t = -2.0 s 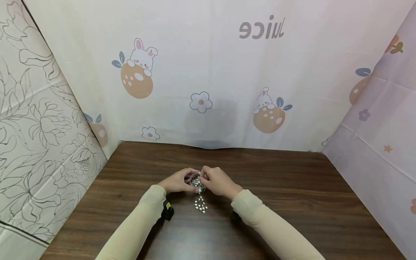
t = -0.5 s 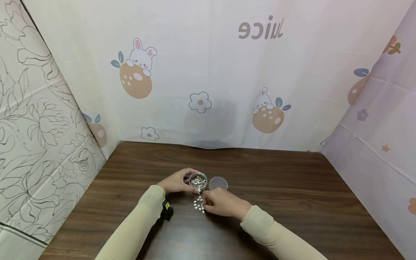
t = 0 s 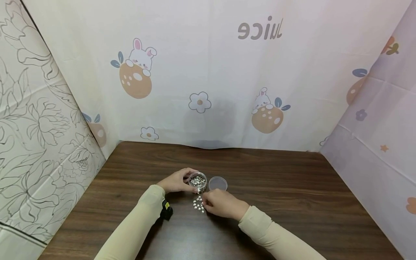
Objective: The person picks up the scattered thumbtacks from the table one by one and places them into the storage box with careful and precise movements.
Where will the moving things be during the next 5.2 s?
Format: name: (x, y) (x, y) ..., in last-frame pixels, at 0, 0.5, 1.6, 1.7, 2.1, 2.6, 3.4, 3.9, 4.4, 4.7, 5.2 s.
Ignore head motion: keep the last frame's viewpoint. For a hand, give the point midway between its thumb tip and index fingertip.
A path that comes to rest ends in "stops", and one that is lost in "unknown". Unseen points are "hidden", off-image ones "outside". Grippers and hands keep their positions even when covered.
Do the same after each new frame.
silver thumbtack: (204, 205) (204, 204) (206, 182) (205, 180) (201, 178) hidden hidden hidden hidden hidden hidden
right hand: (212, 207) (212, 205) (211, 185) (210, 183) (207, 181) (207, 180) (210, 195) (208, 204) (208, 203) (208, 203) (209, 199)

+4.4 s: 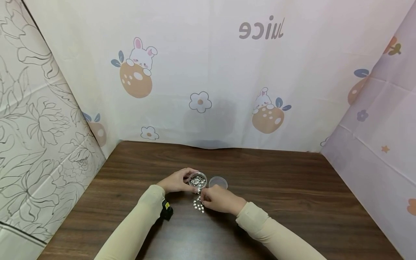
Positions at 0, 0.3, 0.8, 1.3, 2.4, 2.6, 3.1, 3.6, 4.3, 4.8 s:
silver thumbtack: (202, 202) (202, 202) (203, 197) (203, 185) (199, 177) hidden hidden hidden hidden hidden
right hand: (208, 203) (209, 203) (209, 199) (209, 188) (206, 178) (206, 178) (208, 190) (207, 200) stops

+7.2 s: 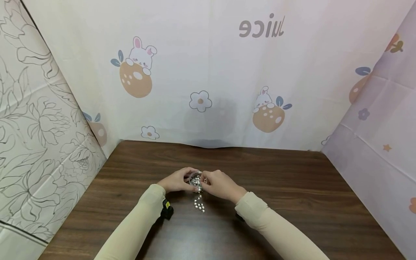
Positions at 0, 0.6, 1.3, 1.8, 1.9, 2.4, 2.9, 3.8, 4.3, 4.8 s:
silver thumbtack: (203, 207) (203, 207) (203, 207) (203, 207) (203, 207) (203, 205) (204, 194) (203, 179) (202, 179) hidden
right hand: (207, 185) (210, 202) (210, 207) (211, 206) (211, 206) (211, 205) (211, 193) (210, 181) (208, 182) unknown

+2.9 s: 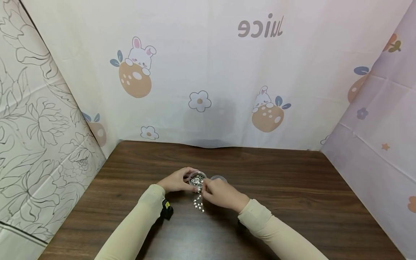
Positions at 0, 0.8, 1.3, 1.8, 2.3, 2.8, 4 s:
silver thumbtack: (203, 194) (203, 179) (201, 179) hidden hidden hidden hidden
right hand: (210, 193) (209, 180) (208, 182) unknown

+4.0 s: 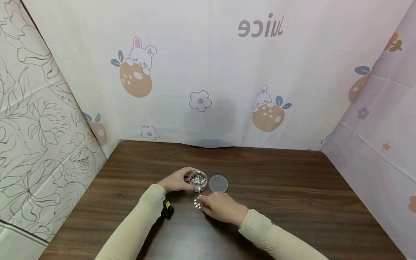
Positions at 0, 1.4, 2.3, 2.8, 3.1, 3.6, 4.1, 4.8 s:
silver thumbtack: (202, 208) (203, 179) hidden hidden hidden hidden hidden hidden
silver thumbtack: (202, 204) (202, 204) (202, 204) (202, 204) (201, 204) (201, 203) (202, 200) (203, 188)
right hand: (209, 209) (209, 180) (207, 201) (208, 206) (209, 205) (209, 203) (208, 200) (209, 188)

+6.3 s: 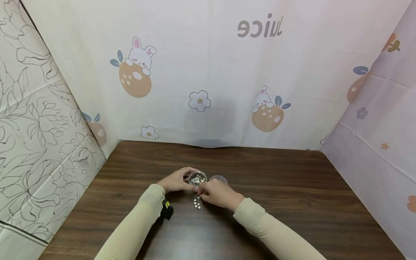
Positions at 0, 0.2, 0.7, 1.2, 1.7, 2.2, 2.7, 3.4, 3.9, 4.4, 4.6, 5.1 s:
silver thumbtack: (200, 196) (200, 196) (200, 196) (203, 195) (205, 187) (204, 177) (203, 174) hidden hidden hidden hidden hidden
right hand: (206, 196) (206, 197) (207, 197) (209, 195) (211, 187) (211, 179) (210, 175) (208, 191) (204, 199) (204, 198) (206, 199) (207, 196)

